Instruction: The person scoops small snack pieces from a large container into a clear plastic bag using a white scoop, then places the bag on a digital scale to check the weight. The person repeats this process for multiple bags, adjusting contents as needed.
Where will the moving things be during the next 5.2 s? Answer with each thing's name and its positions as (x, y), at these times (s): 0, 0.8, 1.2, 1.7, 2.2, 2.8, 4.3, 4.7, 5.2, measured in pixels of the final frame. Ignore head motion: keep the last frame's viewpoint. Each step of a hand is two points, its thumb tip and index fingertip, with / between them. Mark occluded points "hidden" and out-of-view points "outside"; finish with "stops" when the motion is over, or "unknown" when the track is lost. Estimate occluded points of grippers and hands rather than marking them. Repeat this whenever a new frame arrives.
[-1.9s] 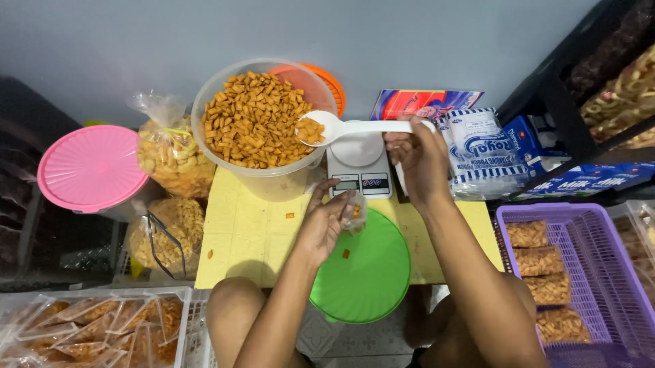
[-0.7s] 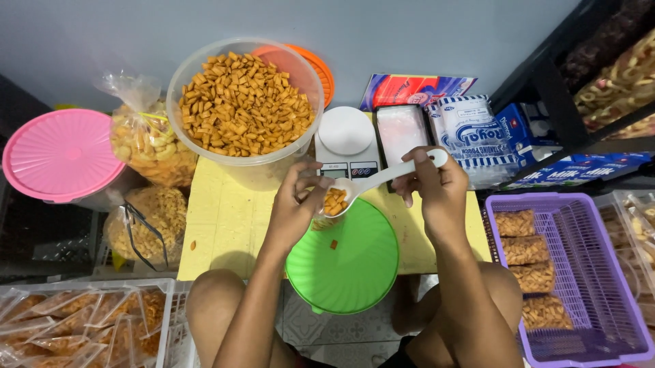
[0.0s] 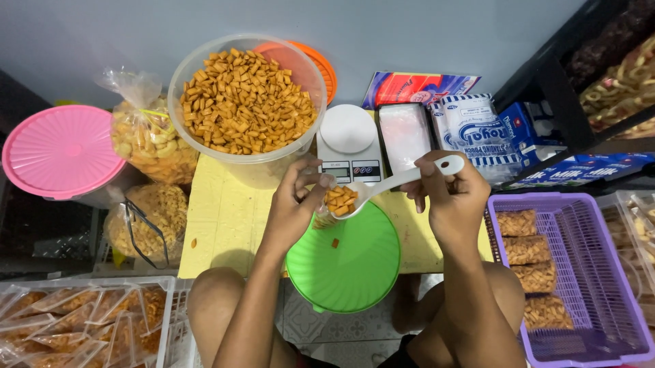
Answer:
white plastic scoop: (383, 186) (383, 175) (384, 169) (405, 162) (422, 161) (419, 162) (428, 166) stops
small clear plastic snack bag: (325, 211) (328, 204) (331, 202) (333, 199) (331, 198) (327, 231) (344, 234) (351, 226) (353, 227)
left hand: (328, 182)/(323, 163) (323, 211)/(330, 171) (327, 197)/(331, 161) (330, 188)/(333, 180) (344, 191)/(338, 178) (338, 213)/(337, 216) (335, 210)/(341, 189) (335, 196)/(326, 175) (341, 213)/(352, 181)
right hand: (427, 160)/(420, 163) (439, 145)/(421, 153) (450, 138)/(430, 145) (483, 133)/(455, 139) (507, 132)/(476, 138) (504, 131)/(472, 138) (516, 134)/(481, 140) stops

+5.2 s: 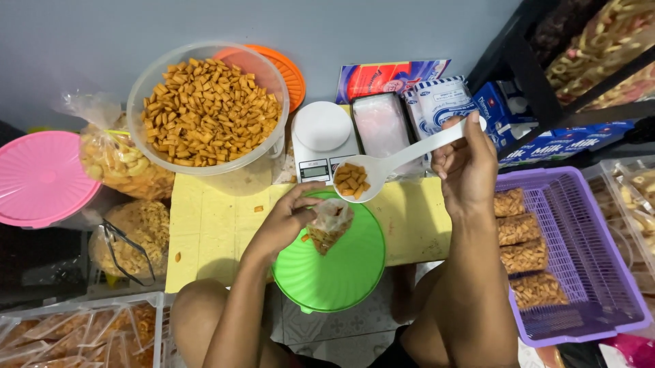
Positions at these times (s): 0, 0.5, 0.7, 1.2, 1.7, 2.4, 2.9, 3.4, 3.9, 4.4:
white plastic scoop: (396, 159) (400, 164) (398, 178) (375, 178) (349, 161) (339, 156) (340, 155) (340, 153) (348, 122) (219, 123)
small clear plastic snack bag: (329, 225) (330, 214) (330, 210) (327, 212) (314, 214) (310, 215) (308, 214) (305, 213) (315, 210) (319, 209)
left hand: (315, 212)/(323, 179) (319, 196)/(318, 173) (318, 194)/(313, 171) (320, 194)/(313, 168) (311, 190)/(301, 165) (301, 187)/(294, 163) (298, 187)/(291, 163) (296, 186)/(288, 161) (304, 188)/(298, 166) (297, 182)/(289, 164)
right hand: (479, 116)/(446, 125) (481, 117)/(446, 127) (469, 117)/(436, 132) (426, 105)/(399, 126) (365, 75)/(358, 108) (359, 72)/(351, 103) (362, 70)/(354, 102) (363, 71)/(355, 100) (401, 56)/(378, 81) (237, 112)/(232, 116)

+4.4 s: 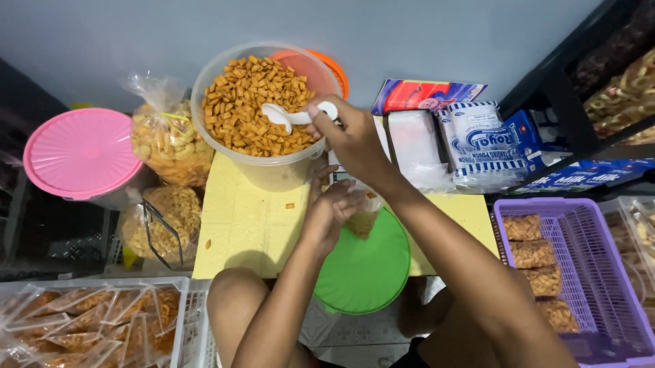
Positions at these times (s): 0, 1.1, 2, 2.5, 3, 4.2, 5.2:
white plastic scoop: (294, 118) (395, 130) (421, 178) (416, 169) (415, 169) (410, 166) (406, 107)
left hand: (346, 183)/(336, 165) (360, 189)/(349, 169) (356, 183)/(345, 165) (357, 182)/(347, 164) (357, 182)/(347, 163) (354, 178)/(345, 162) (347, 178)/(339, 161)
right hand: (312, 110)/(306, 113) (473, 105)/(451, 113) (472, 128)/(455, 141) (448, 105)/(440, 128) (446, 107)/(435, 126) (422, 122)/(423, 136) (475, 103)/(454, 103)

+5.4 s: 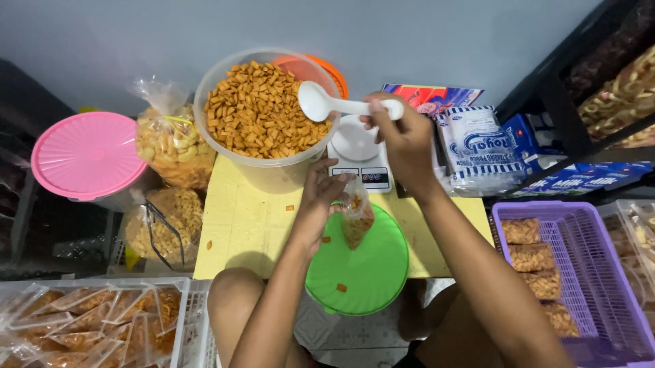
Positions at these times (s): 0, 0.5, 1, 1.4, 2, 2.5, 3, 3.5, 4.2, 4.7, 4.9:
white plastic scoop: (340, 105) (311, 134) (377, 129) (432, 164) (435, 166) (434, 190) (433, 188) (429, 187) (436, 189) (435, 186) (425, 193)
small clear plastic snack bag: (356, 216) (353, 216) (359, 215) (371, 220) (368, 218) (363, 219) (367, 219) stops
left hand: (342, 178)/(336, 161) (343, 176)/(337, 161) (346, 178)/(338, 163) (369, 202)/(357, 177) (353, 193)/(337, 176) (352, 193)/(343, 174) (364, 195)/(352, 174) stops
right hand: (377, 103)/(367, 102) (345, 117)/(335, 122) (444, 127)/(430, 126) (514, 149)/(493, 153) (507, 148)/(487, 155) (504, 153)/(477, 164) (506, 154)/(471, 159) (471, 167)/(460, 167) (486, 169)/(467, 167) (483, 173)/(467, 169) (448, 187)/(454, 183)

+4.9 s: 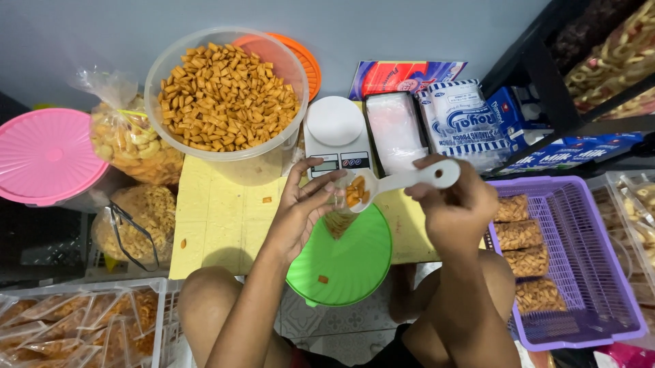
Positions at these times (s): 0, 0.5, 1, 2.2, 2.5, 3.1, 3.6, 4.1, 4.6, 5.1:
white plastic scoop: (392, 182) (390, 190) (397, 190) (346, 108) (264, 121) (345, 104) (405, 156) (375, 189) (373, 195) (366, 200)
left hand: (331, 187)/(320, 161) (329, 186)/(317, 160) (326, 186)/(316, 158) (316, 177)/(305, 153) (314, 176)/(300, 152) (312, 172)/(302, 152) (314, 180)/(301, 156) stops
right hand: (416, 175)/(423, 169) (401, 205)/(419, 187) (412, 215)/(427, 191) (386, 113)/(381, 108) (267, 120)/(261, 120) (408, 98)/(397, 98) (479, 135)/(461, 139) (397, 198)/(408, 191) (381, 207)/(398, 197) (366, 216)/(377, 210)

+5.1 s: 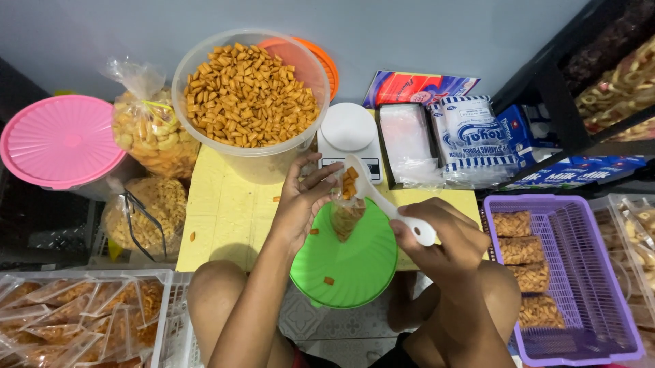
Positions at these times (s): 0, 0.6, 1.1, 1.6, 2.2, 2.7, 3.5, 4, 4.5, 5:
white plastic scoop: (384, 203) (384, 201) (382, 203) (367, 132) (292, 104) stops
small clear plastic snack bag: (346, 211) (347, 210) (346, 211) (343, 208) (348, 209) (356, 212) (360, 208) (363, 204) (363, 211) (366, 212)
left hand: (333, 179)/(320, 156) (330, 177)/(318, 155) (327, 175)/(315, 154) (323, 171)/(314, 153) (333, 175)/(327, 157) (339, 180)/(335, 160) (344, 191)/(333, 159) (342, 189)/(323, 156) (343, 190)/(326, 158) (348, 193)/(332, 162)
right hand: (390, 217)/(401, 212) (402, 214)/(405, 218) (406, 210)/(409, 222) (427, 132)/(423, 134) (377, 187)/(372, 177) (368, 190)/(364, 182) (384, 192)/(379, 187) (382, 193)/(376, 191) (381, 193)/(377, 191) (360, 234)/(360, 189)

